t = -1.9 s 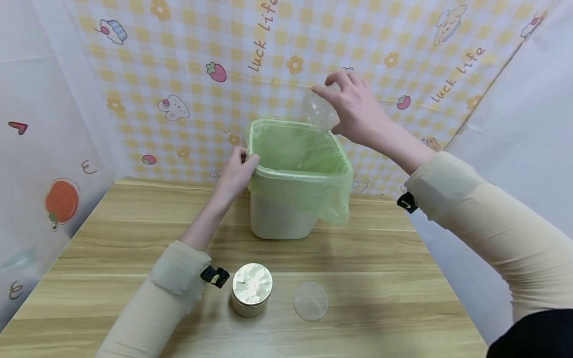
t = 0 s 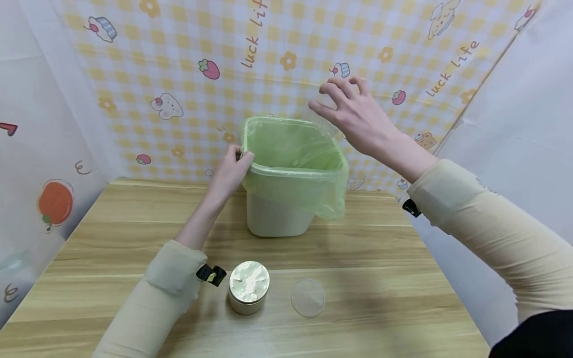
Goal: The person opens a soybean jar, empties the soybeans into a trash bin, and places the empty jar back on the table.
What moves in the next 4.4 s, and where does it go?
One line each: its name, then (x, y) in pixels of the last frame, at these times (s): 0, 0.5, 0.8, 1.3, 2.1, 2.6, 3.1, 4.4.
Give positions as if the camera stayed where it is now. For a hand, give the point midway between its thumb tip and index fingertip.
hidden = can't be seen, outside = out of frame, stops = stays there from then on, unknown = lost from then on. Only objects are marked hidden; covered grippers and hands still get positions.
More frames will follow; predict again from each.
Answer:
clear plastic cup: (329, 116) (339, 115) (358, 118) (390, 140) (372, 223) (358, 258) (347, 272) (346, 274)
left hand: (245, 155) (245, 155) (245, 154) (246, 153) (247, 154) (244, 151) (244, 151) (233, 159)
right hand: (324, 105) (337, 114) (355, 117) (384, 141) (366, 225) (353, 260) (346, 276) (336, 254)

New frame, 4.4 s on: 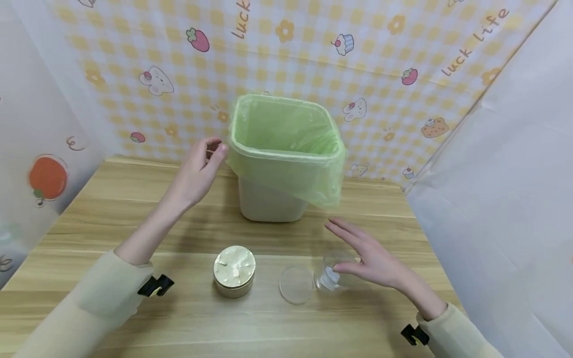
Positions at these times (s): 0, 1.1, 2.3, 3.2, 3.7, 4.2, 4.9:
left hand: (219, 142) (238, 239) (237, 258) (233, 266) stops
right hand: (328, 248) (287, 255) unknown

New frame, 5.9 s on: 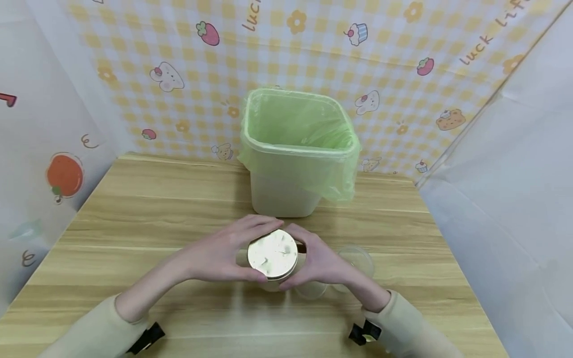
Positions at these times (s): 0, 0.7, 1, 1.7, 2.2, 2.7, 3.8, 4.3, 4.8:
clear soybean jar: (274, 267) (279, 253) (283, 249) (279, 268) (283, 250) (280, 252) (279, 258) (282, 248) (284, 244)
gold jar lid: (272, 254) (275, 240) (277, 237) (276, 257) (276, 240) (273, 241) (274, 247) (275, 238) (276, 235)
left hand: (272, 253) (276, 243) (279, 239) (281, 259) (278, 244) (274, 242) (279, 252) (279, 243) (277, 236)
right hand: (269, 264) (272, 249) (275, 246) (272, 261) (272, 251) (270, 252) (271, 256) (273, 247) (276, 243)

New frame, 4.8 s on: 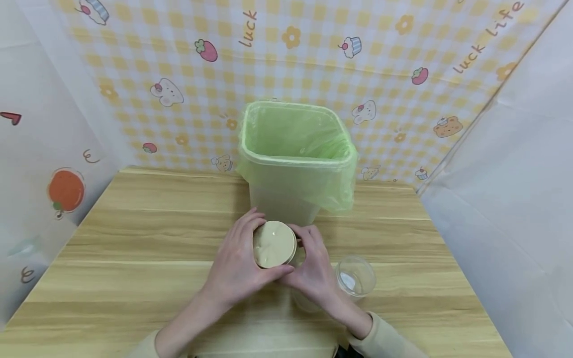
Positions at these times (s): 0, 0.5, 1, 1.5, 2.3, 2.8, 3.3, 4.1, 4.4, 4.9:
clear soybean jar: (282, 254) (281, 254) (282, 248) (280, 248) (296, 238) (305, 234) (313, 232) (333, 221) (345, 212) (358, 194)
gold jar lid: (274, 245) (272, 246) (261, 244) (231, 252) (237, 266) (234, 267) (230, 268) stops
left hand: (275, 246) (273, 248) (261, 247) (233, 253) (237, 267) (235, 269) (231, 270) (225, 244) (224, 215) (226, 181)
right hand: (274, 253) (273, 254) (274, 252) (277, 251) (293, 241) (302, 237) (309, 235) (330, 224) (340, 214) (355, 192)

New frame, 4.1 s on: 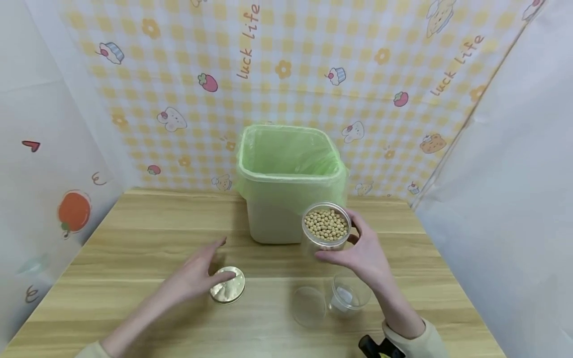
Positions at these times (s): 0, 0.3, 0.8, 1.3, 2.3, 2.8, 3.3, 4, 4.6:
clear soybean jar: (325, 230) (335, 220) (346, 203) (360, 174) (336, 133) (320, 130) (307, 129) (299, 126) (298, 128)
left hand: (224, 256) (223, 228) (225, 195) (233, 170) (239, 166) stops
right hand: (322, 232) (330, 223) (343, 201) (356, 170) (333, 127) (314, 127) (304, 126) (298, 127) (299, 129)

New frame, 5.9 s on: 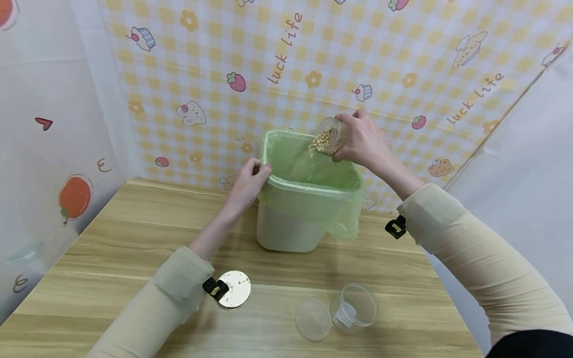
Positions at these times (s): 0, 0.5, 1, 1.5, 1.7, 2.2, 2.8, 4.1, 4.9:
right hand: (332, 138) (333, 139) (335, 138) (336, 137) (336, 136) (336, 136) (337, 134) (340, 127) (337, 126)

